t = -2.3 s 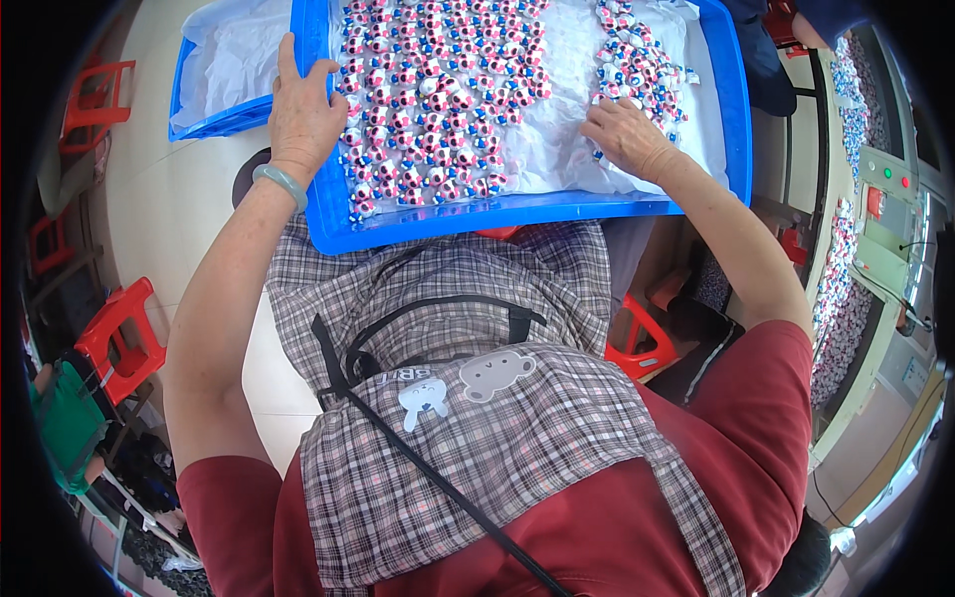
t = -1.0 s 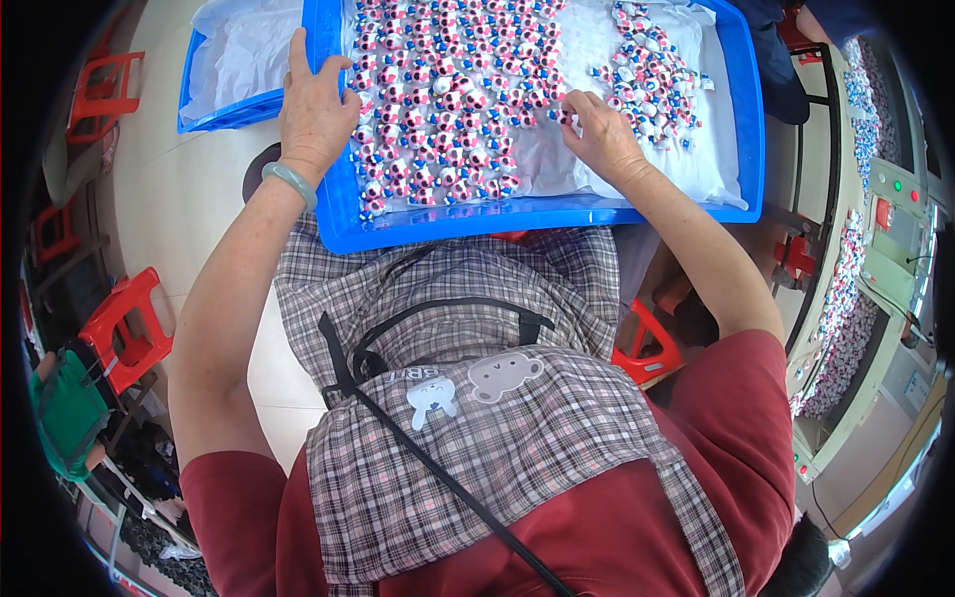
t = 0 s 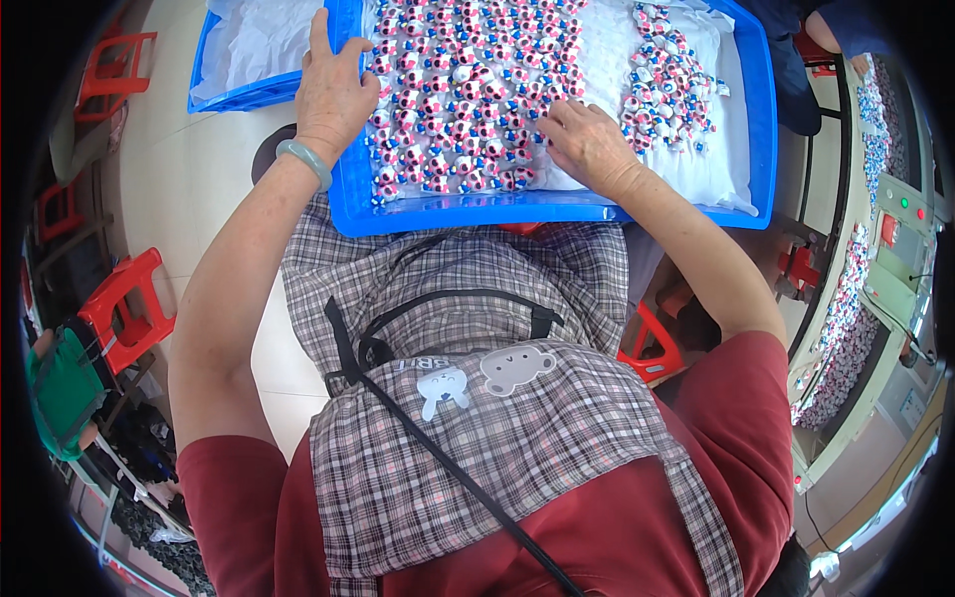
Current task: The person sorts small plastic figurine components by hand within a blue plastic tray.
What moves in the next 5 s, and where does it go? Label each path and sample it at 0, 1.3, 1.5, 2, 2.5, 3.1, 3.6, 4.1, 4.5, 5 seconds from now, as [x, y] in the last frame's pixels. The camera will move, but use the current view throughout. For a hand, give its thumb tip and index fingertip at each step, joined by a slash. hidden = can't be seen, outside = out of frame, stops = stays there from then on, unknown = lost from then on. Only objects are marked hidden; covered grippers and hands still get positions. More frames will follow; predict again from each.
small white, pink and blue figurine: hidden [610, 101] [581, 129] [578, 127] [588, 134] [578, 129] [571, 131] [558, 126] stops
right hand: [552, 143]/[543, 129] [616, 116]/[606, 102] [585, 135]/[581, 118] [581, 129]/[579, 124] [592, 133]/[587, 125] [579, 135]/[582, 123] [571, 133]/[576, 128] [564, 112]/[574, 125] [570, 114]/[579, 116] [579, 116]/[586, 114]

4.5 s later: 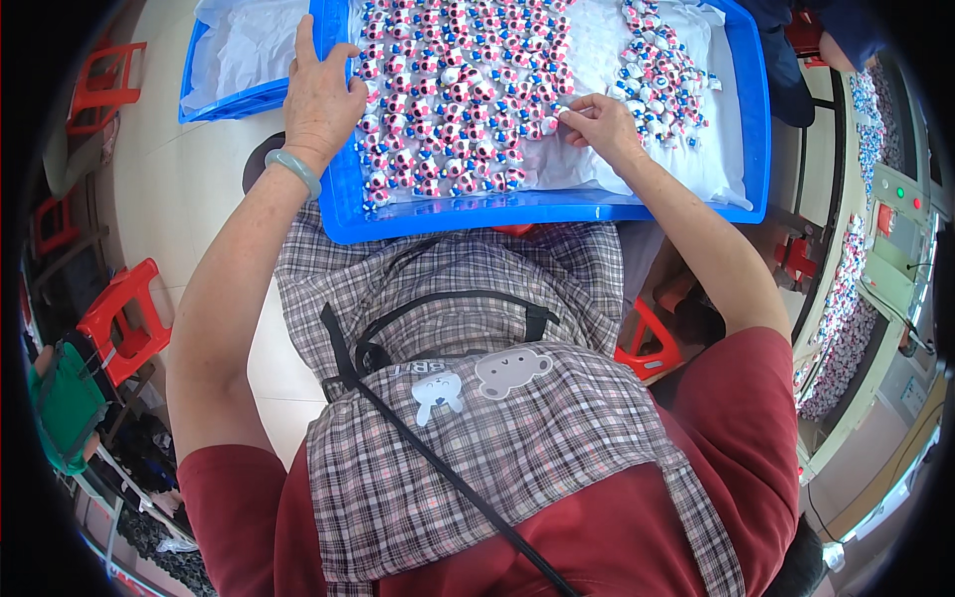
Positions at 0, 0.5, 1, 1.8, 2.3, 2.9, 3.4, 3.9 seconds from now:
small white, pink and blue figurine: [546, 125] [546, 125] [546, 125] [546, 125] [546, 125] [565, 133] [564, 133] [570, 141]
right hand: [561, 113]/[571, 114] [569, 114]/[577, 112] [572, 106]/[577, 104] [558, 114]/[581, 99] [568, 116]/[577, 100] [570, 139]/[575, 123] [568, 140]/[564, 119] [570, 141]/[583, 137]

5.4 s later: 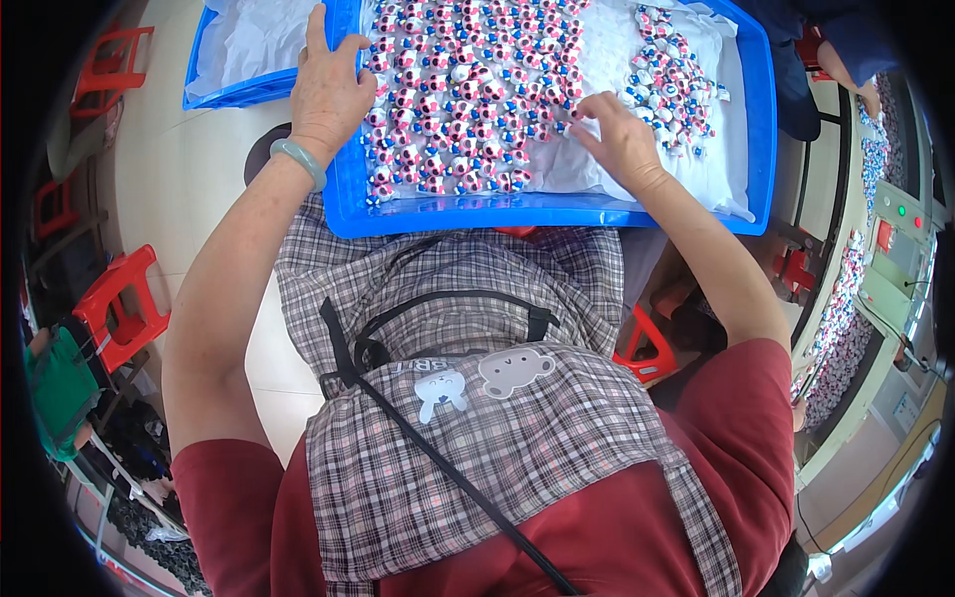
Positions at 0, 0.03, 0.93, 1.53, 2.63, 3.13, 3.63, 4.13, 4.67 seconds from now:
small white, pink and blue figurine: hidden hidden [625, 96] [630, 95] [543, 148] stops
small white, pink and blue figurine: hidden hidden hidden hidden hidden hidden [638, 137] [620, 141] [586, 142]
left hand: [360, 70]/[362, 40] [361, 73]/[361, 40] [354, 69]/[360, 42] [357, 67]/[361, 42] [362, 70]/[362, 39] [362, 65]/[367, 38] [358, 66]/[363, 39] [359, 66]/[364, 39] [379, 67]/[384, 33]
right hand: [573, 129]/[583, 112] [577, 124]/[591, 109] [629, 86]/[629, 74] [624, 98]/[626, 85] [543, 156]/[552, 143] [537, 156]/[546, 148] [638, 140]/[637, 130] [621, 144]/[618, 128] [598, 148]/[585, 132]

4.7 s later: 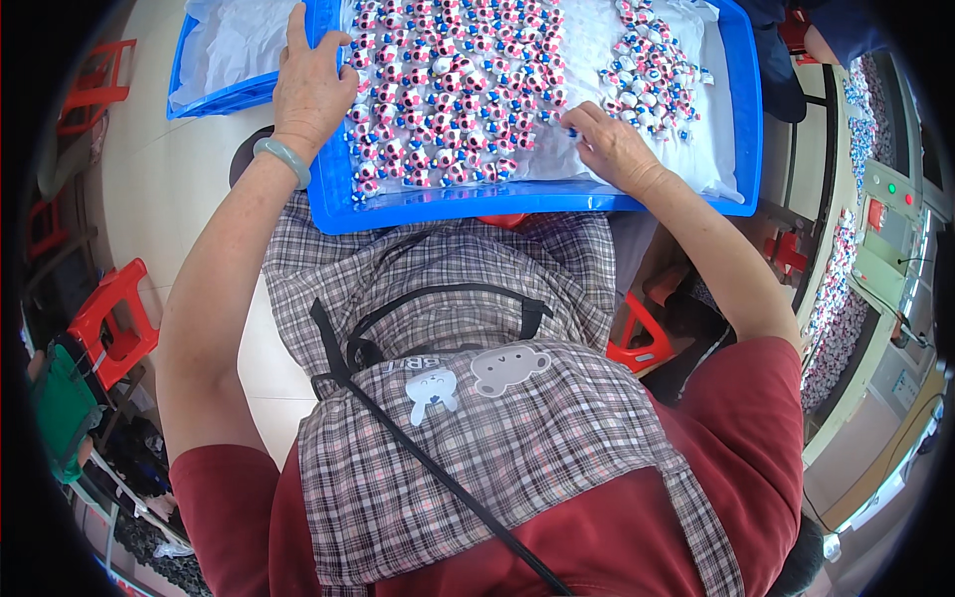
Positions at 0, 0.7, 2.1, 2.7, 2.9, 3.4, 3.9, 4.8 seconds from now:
small white, pink and blue figurine: [575, 131] [550, 133] stops
small white, pink and blue figurine: hidden hidden hidden hidden hidden hidden [617, 147] [579, 151]
left hand: [363, 61]/[368, 27] [346, 67]/[344, 35] stops
right hand: [586, 137]/[573, 121] [557, 145]/[550, 125] [545, 88]/[541, 72] [524, 86]/[521, 70] [523, 83]/[521, 66] [518, 67]/[494, 55] [597, 91]/[591, 86] [585, 157]/[581, 148]

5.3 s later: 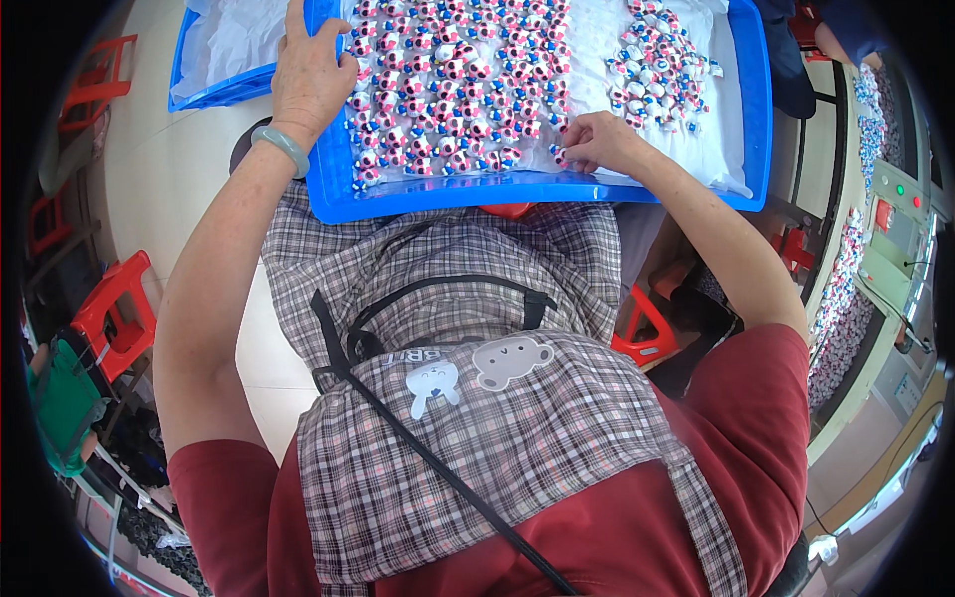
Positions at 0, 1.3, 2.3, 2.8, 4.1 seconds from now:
small white, pink and blue figurine: hidden [633, 122] [633, 122] [621, 127] [533, 150]
right hand: [562, 153]/[569, 151] [563, 156]/[575, 153] [638, 110]/[632, 103] [625, 130]/[624, 111] [541, 158]/[534, 147]

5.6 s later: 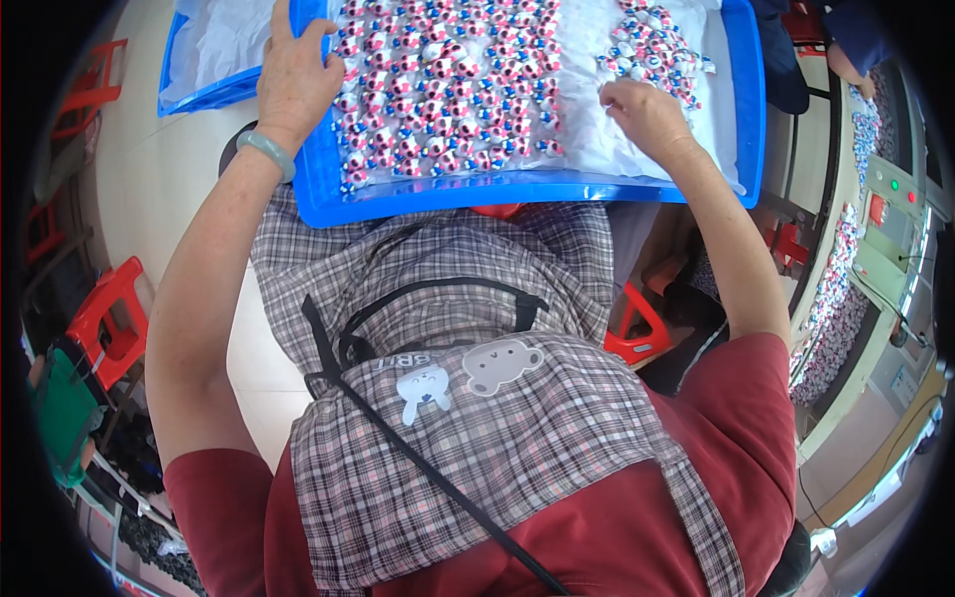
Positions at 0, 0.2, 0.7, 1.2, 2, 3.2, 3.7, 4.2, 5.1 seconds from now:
small white, pink and blue figurine: hidden [610, 95] [606, 98] [561, 149] [544, 157] stops
right hand: [608, 106]/[608, 99] [651, 85]/[646, 75] [615, 97]/[602, 83] [556, 156]/[555, 136] [556, 155]/[559, 141] [583, 130]/[558, 117] [579, 110]/[553, 84] [573, 97]/[555, 59] [578, 53]/[553, 12]

